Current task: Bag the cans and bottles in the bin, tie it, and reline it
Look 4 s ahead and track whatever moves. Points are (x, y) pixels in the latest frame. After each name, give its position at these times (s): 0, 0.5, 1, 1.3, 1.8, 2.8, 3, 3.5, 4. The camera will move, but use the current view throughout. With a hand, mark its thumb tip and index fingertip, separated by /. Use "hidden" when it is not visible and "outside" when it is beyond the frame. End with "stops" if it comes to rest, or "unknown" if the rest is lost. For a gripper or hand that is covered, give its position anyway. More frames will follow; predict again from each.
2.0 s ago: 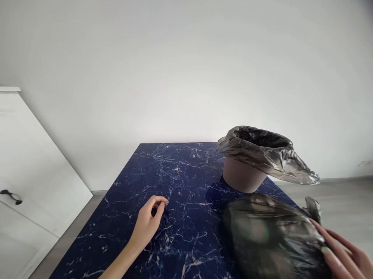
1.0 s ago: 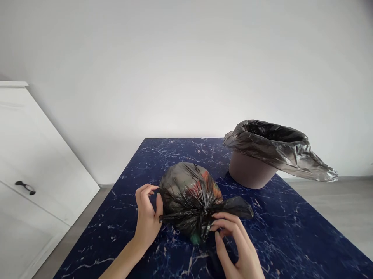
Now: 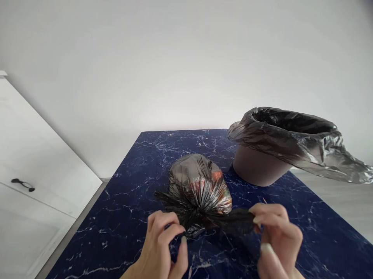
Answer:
black trash bag with knotted handles: (199, 192) (198, 193) (201, 196) (201, 198) (199, 193) (199, 203) (195, 203) (179, 210) (178, 217)
left hand: (175, 233)/(181, 228) (177, 221)/(185, 212) (175, 222)/(184, 215) (172, 219)/(182, 214) (163, 207)/(168, 208) (162, 203)/(162, 208) (152, 193)/(154, 196) (133, 181)/(125, 183) (125, 197)/(105, 195)
right hand: (259, 239)/(251, 222) (221, 225)/(215, 206) (221, 231)/(212, 215) (220, 227)/(218, 224) (224, 215)/(226, 221) (229, 217)/(229, 220) (227, 221)/(228, 223) (216, 258)/(214, 247) (222, 225)/(220, 222)

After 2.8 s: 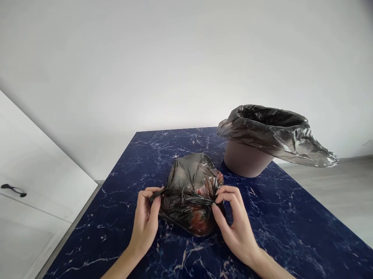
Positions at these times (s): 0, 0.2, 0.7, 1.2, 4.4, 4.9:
black trash bag with knotted handles: (191, 194) (188, 194) (173, 202) (172, 208) (189, 206) (184, 209)
left hand: (157, 196)/(158, 201) (147, 187)/(149, 191) (129, 178)/(121, 181) (122, 193)/(102, 191) unknown
right hand: (218, 204)/(217, 206) (216, 207)/(216, 209) (206, 240)/(203, 229) (211, 212)/(209, 208) (215, 200)/(207, 187) (215, 201)/(209, 189)

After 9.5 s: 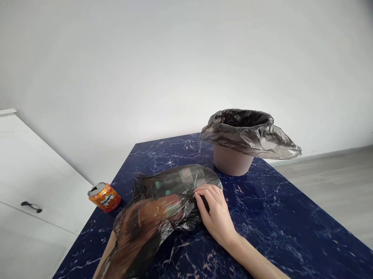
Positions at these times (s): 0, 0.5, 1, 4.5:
black trash bag with knotted handles: (166, 209) (165, 216) (165, 216) (157, 222)
right hand: (198, 196)/(195, 198) (200, 195)/(197, 198) (198, 200)/(195, 203) (208, 184)/(208, 177)

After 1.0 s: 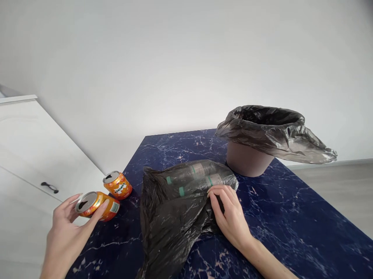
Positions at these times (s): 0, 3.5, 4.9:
black trash bag with knotted handles: (178, 208) (171, 213) (190, 211)
clear plastic bottle with teal cap: hidden (182, 198) (134, 171)
left hand: (105, 202)/(80, 196) (156, 200)/(156, 193) (131, 155)/(120, 148)
right hand: (213, 195)/(209, 198) (224, 180)/(222, 174) (249, 173)/(247, 170)

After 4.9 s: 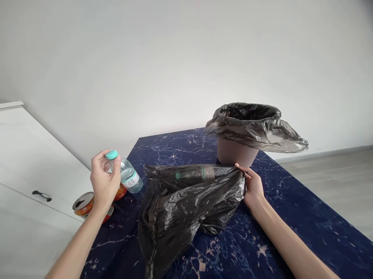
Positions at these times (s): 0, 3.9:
clear plastic bottle with teal cap: (199, 174) (111, 189)
left hand: (121, 157)/(111, 150) (104, 175)/(97, 171)

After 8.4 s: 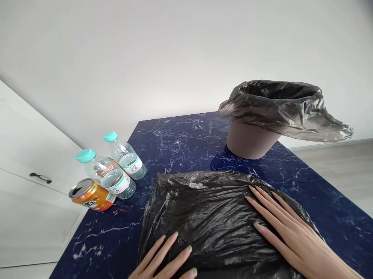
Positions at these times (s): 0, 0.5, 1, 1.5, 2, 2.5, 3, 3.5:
black trash bag with knotted handles: (219, 229) (221, 233) (225, 237) (215, 231) (212, 221) (201, 207) (187, 193) (185, 182)

